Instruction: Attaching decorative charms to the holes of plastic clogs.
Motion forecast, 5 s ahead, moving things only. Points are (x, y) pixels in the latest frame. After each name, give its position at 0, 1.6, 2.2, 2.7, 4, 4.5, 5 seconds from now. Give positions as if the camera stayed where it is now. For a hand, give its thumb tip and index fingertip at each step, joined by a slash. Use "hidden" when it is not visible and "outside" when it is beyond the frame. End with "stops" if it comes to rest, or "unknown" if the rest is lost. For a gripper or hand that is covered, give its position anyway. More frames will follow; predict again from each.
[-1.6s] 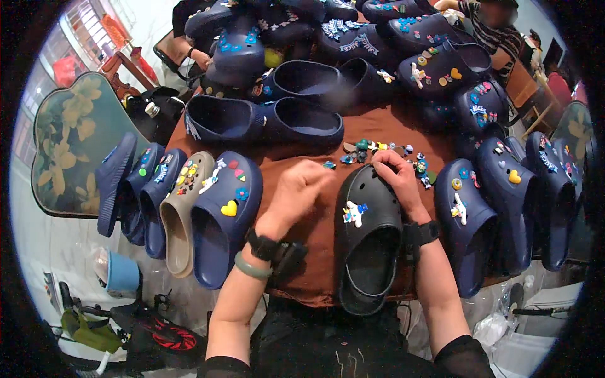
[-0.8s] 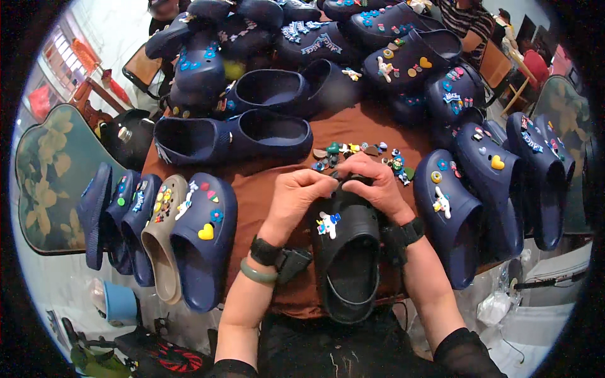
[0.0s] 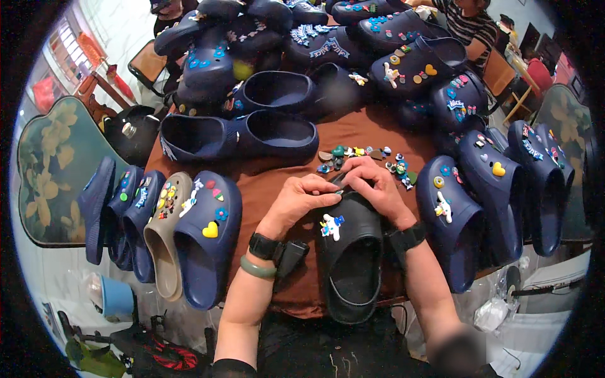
black clog: (350, 248) (349, 244) (347, 244) (343, 256) (350, 261) (354, 254) (354, 254)
small cream figure charm: hidden hidden (370, 208) (373, 213) hidden (382, 224) hidden
left hand: (335, 198)/(336, 193) (317, 172)/(319, 174) (330, 188)/(332, 186) (331, 242)/(350, 229) (348, 235)/(378, 224) (354, 233)/(370, 228) (350, 235)/(374, 229)
right hand: (347, 187)/(344, 184) (352, 176)/(351, 166) (366, 196)/(363, 195) (363, 214)/(365, 215) (356, 204)/(354, 198) (377, 149)/(373, 154) (371, 156)/(366, 160)

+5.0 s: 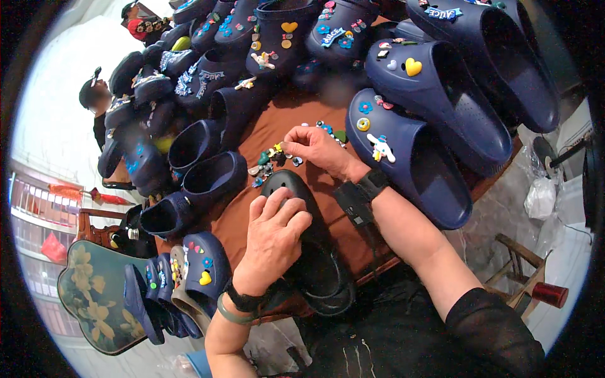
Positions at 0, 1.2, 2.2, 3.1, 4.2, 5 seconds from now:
black clog: (310, 246) (295, 245) stops
left hand: (294, 231)/(307, 218) (276, 194)/(266, 178) (276, 186)/(278, 175) (266, 182)/(268, 178) (261, 192)/(263, 187) (269, 185)/(270, 181)
right hand: (282, 147)/(284, 151) (322, 207)/(316, 198) (332, 175)/(310, 173) (322, 152)/(315, 142) (297, 185)/(293, 181) (298, 181)/(298, 173)

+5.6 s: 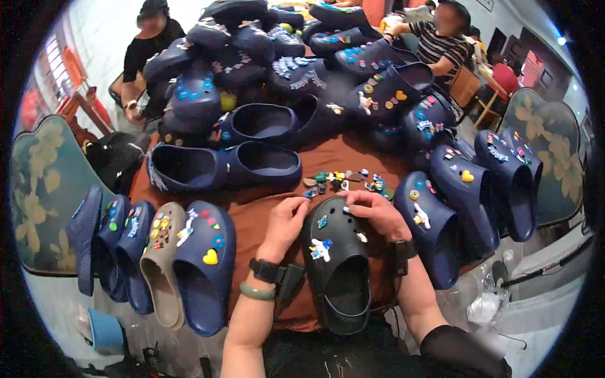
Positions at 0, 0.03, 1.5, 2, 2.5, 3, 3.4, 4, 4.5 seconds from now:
black clog: (337, 262) (337, 262) (337, 262) (341, 268) (343, 266) (344, 269) (348, 268) (349, 266) (342, 267)
left hand: (306, 204)/(306, 200) (306, 204)/(306, 200) (315, 201)/(315, 199) (333, 211)/(334, 204) (329, 213)/(328, 208) (337, 210)/(338, 207) (341, 211)/(342, 209) (342, 213)/(340, 197) (323, 196)/(332, 202)
right hand: (350, 210)/(349, 209) (351, 210)/(349, 209) (353, 203)/(348, 201) (342, 212)/(340, 206) (345, 191)/(342, 191) (335, 190)/(330, 192) (334, 190)/(329, 191) (357, 180)/(353, 180) (374, 213)/(374, 205)

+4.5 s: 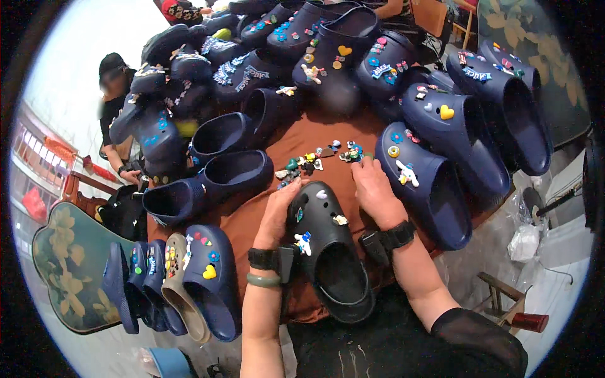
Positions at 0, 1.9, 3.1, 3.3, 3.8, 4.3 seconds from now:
black clog: (330, 250) (345, 247) (337, 250) stops
white and yellow egg charm: hidden hidden hidden hidden (344, 155) (329, 191)
left hand: (296, 183)/(310, 184) (318, 197)/(315, 180) (310, 200)/(313, 182) stops
right hand: (361, 181)/(358, 172) (338, 166)/(338, 167) (351, 164)/(349, 153) (350, 165)/(347, 155) (347, 160)/(343, 149) (341, 197)/(338, 191)

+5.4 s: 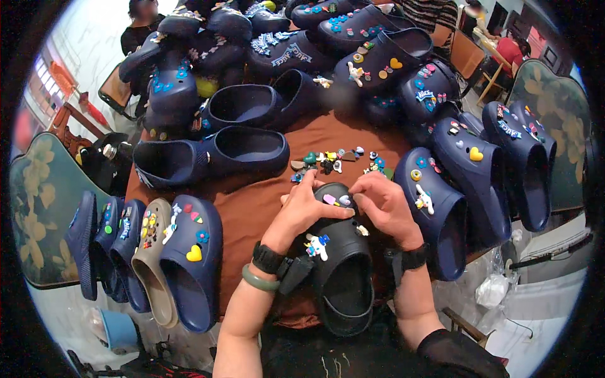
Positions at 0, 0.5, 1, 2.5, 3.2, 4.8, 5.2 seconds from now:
left hand: (348, 211)/(320, 178) (341, 216)/(310, 173) (323, 177)/(315, 167) (328, 196)/(327, 186) (313, 183)/(319, 184) (325, 183)/(327, 185) (311, 188)/(315, 184)

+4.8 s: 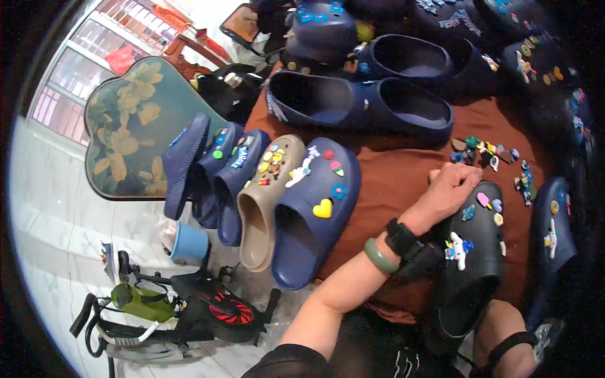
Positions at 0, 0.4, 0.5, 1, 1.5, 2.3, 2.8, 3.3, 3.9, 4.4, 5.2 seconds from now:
black clog: (469, 260) (469, 260) (469, 260) (385, 258) (207, 164) (190, 164) (187, 174) stops
teal planet charm: (468, 213) (468, 213) (468, 213) (364, 211) hidden hidden hidden hidden hidden hidden hidden
small cream figure charm: (503, 248) (503, 248) (503, 248) (414, 261) (228, 154) (194, 162) (195, 159) stops
lavender heart charm: (497, 205) (497, 205) (497, 205) (418, 197) (218, 122) hidden hidden (197, 127) stops
pink popsicle charm: (483, 199) (483, 199) (483, 199) (390, 193) (205, 122) (182, 133) stops
white and yellow egg charm: (498, 219) (498, 219) (498, 219) (416, 220) (217, 132) (195, 141) (197, 138) stops
left hand: (479, 176)/(477, 178) (465, 175)/(465, 171) (475, 232)/(465, 175) (350, 260)/(364, 222) (192, 173)/(189, 151) (197, 212)/(184, 181) (461, 189)/(469, 174) (423, 139)/(430, 135) (423, 140)/(428, 138) (432, 139)/(437, 142) (421, 138)/(426, 136)

